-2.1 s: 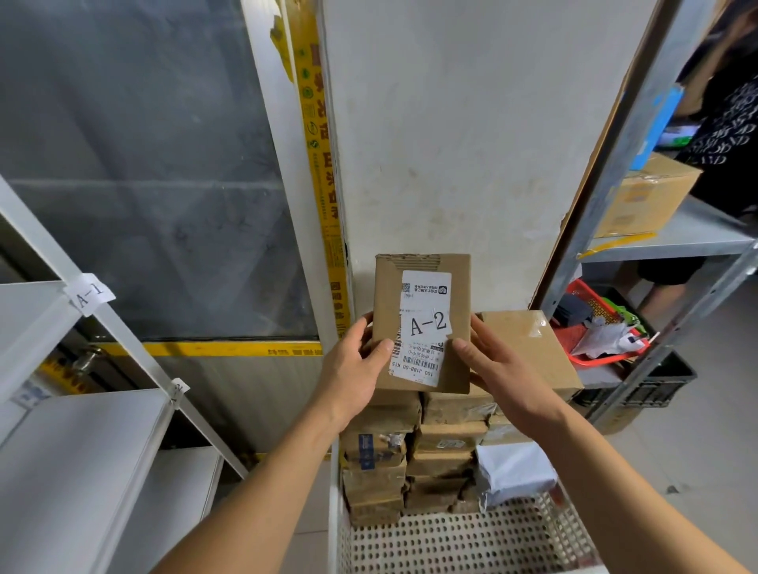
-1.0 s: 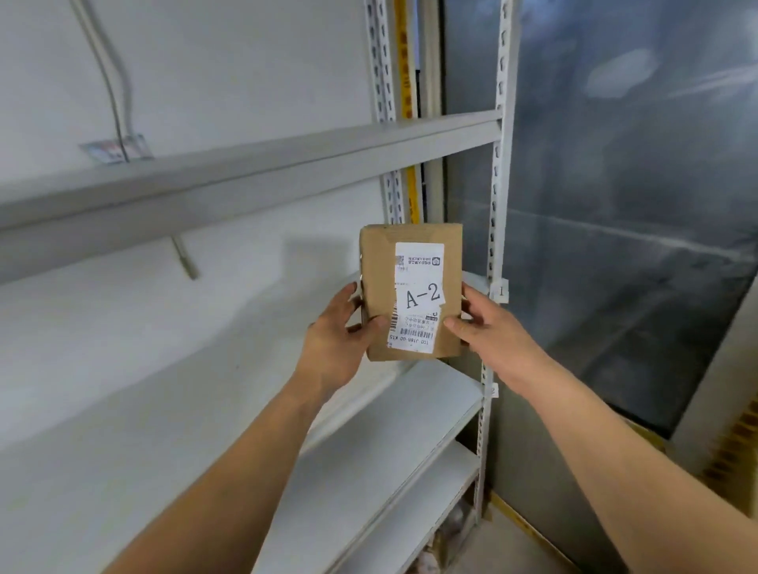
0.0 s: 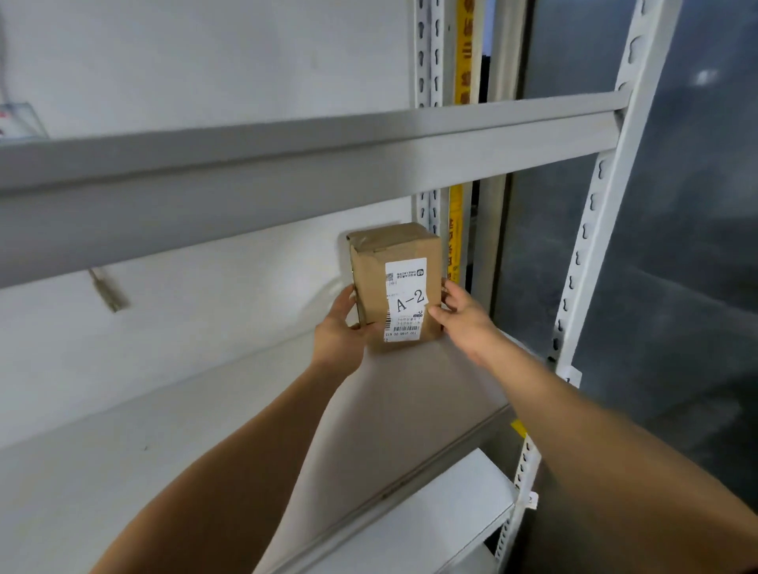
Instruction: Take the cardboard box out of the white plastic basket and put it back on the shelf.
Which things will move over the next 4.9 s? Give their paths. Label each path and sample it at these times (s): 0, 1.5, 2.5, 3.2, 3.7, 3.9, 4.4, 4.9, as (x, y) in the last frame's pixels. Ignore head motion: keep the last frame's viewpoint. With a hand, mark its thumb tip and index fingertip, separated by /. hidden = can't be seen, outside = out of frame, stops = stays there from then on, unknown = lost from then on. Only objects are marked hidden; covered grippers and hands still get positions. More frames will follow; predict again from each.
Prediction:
brown cardboard box marked A-2: (398, 285) (404, 265) stops
brown cardboard box with torn taped corner: hidden hidden hidden hidden hidden hidden outside (306, 391)
left hand: (382, 326)/(355, 284) (460, 452)/(452, 402) unknown
right hand: (430, 311)/(437, 279) (511, 495)/(529, 454) unknown

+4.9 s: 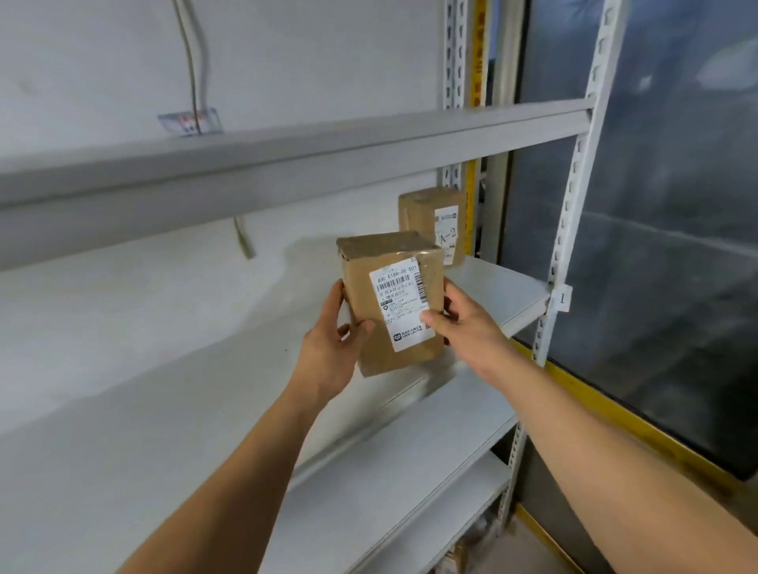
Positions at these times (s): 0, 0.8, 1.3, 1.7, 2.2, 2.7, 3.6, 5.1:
brown cardboard box with torn taped corner: (394, 303) (382, 251) (382, 248) stops
brown cardboard box with white scrap above label: outside outside outside outside outside outside outside (314, 298)
left hand: (370, 318)/(348, 278) (381, 260)/(357, 232) (381, 259)/(355, 236) (406, 276)/(396, 274) (575, 403)/(568, 384) outside outside (289, 315)/(266, 271)
right hand: (424, 315)/(426, 274) (410, 254)/(408, 238) (413, 249)/(410, 235) (448, 272)/(447, 259) (617, 437)/(627, 416) outside outside (347, 302)/(349, 264)

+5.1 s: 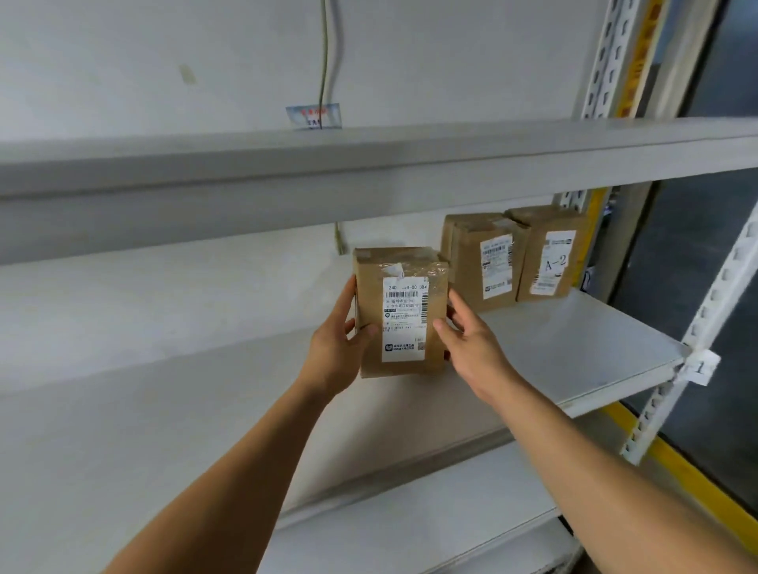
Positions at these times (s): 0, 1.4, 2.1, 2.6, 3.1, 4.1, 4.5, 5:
brown cardboard box with white scrap above label: (403, 311) (421, 273) stops
brown cardboard box with straight white label: hidden hidden hidden hidden hidden outside (509, 443) (316, 341)
left hand: (372, 323)/(358, 273) (406, 298)/(390, 280) (631, 548)/(624, 530) outside unknown
right hand: (434, 321)/(443, 280) (448, 294)/(458, 269) outside unknown

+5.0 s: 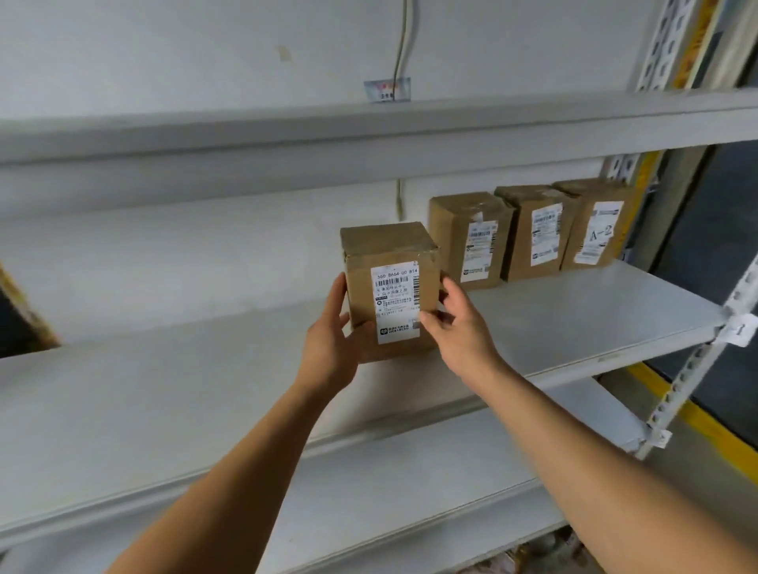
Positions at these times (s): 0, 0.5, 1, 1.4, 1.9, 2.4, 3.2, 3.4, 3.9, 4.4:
brown cardboard box with straight white label: (392, 291) (405, 259) stops
brown cardboard box with tilted white label: hidden hidden hidden hidden hidden hidden hidden hidden outside (693, 403)
left hand: (368, 320)/(349, 270) (392, 284)/(376, 242) (389, 277)/(368, 240) (410, 302)/(399, 298) (628, 455)/(625, 442) outside unknown
right hand: (422, 317)/(432, 275) (432, 266)/(435, 249) (431, 261)/(437, 245) (468, 305)/(472, 287) (697, 513)/(699, 485) outside unknown

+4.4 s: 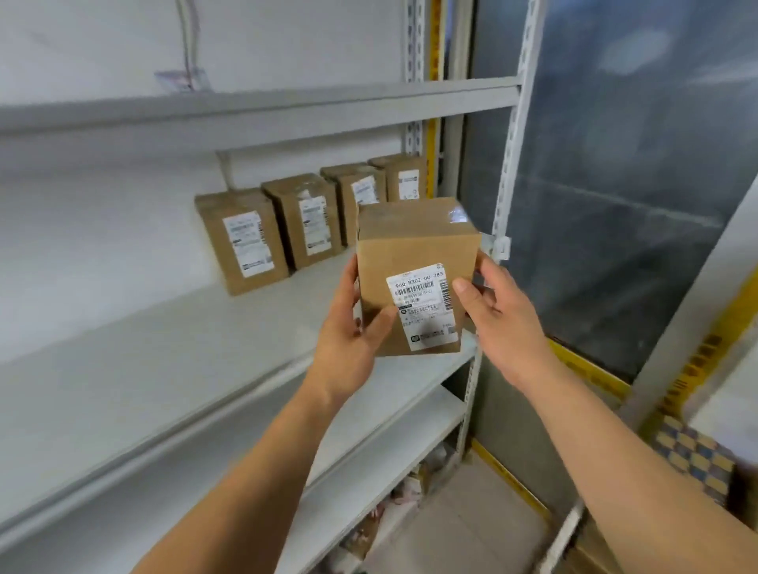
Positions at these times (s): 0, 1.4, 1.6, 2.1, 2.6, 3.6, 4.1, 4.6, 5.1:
brown cardboard box with tilted white label: (417, 276) (173, 257) (168, 255) stops
brown cardboard box with 0227 sticker: outside outside outside outside outside outside outside (715, 366) (366, 304)
left hand: (392, 305)/(361, 255) (148, 283)/(117, 250) (151, 279)/(107, 258) (233, 304)/(230, 300) (487, 361)/(484, 351) outside outside (670, 361)/(640, 324) (330, 310)/(302, 263)
right hand: (458, 275)/(461, 241) (203, 254)/(206, 240) (193, 260)/(204, 245) (282, 301)/(284, 285) (544, 387)/(545, 372) outside outside (753, 369)/(755, 329) (399, 288)/(399, 255)

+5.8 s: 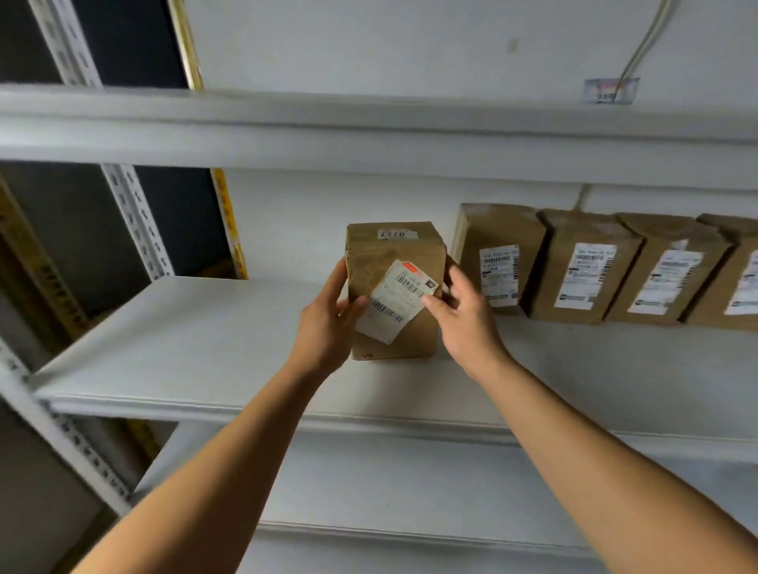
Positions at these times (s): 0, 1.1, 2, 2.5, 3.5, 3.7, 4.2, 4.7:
brown cardboard box with 0227 sticker: (396, 290) (371, 232) outside stops
blue checkered cardboard box marked A-1: outside outside outside outside outside outside outside (396, 320)
left hand: (363, 296)/(355, 252) (386, 259)/(379, 227) (735, 513)/(722, 475) outside outside outside (754, 547)/(728, 486) (361, 355)/(349, 295)
right hand: (428, 298)/(428, 262) (436, 263)/(452, 242) outside outside outside outside outside (432, 355)/(446, 292)

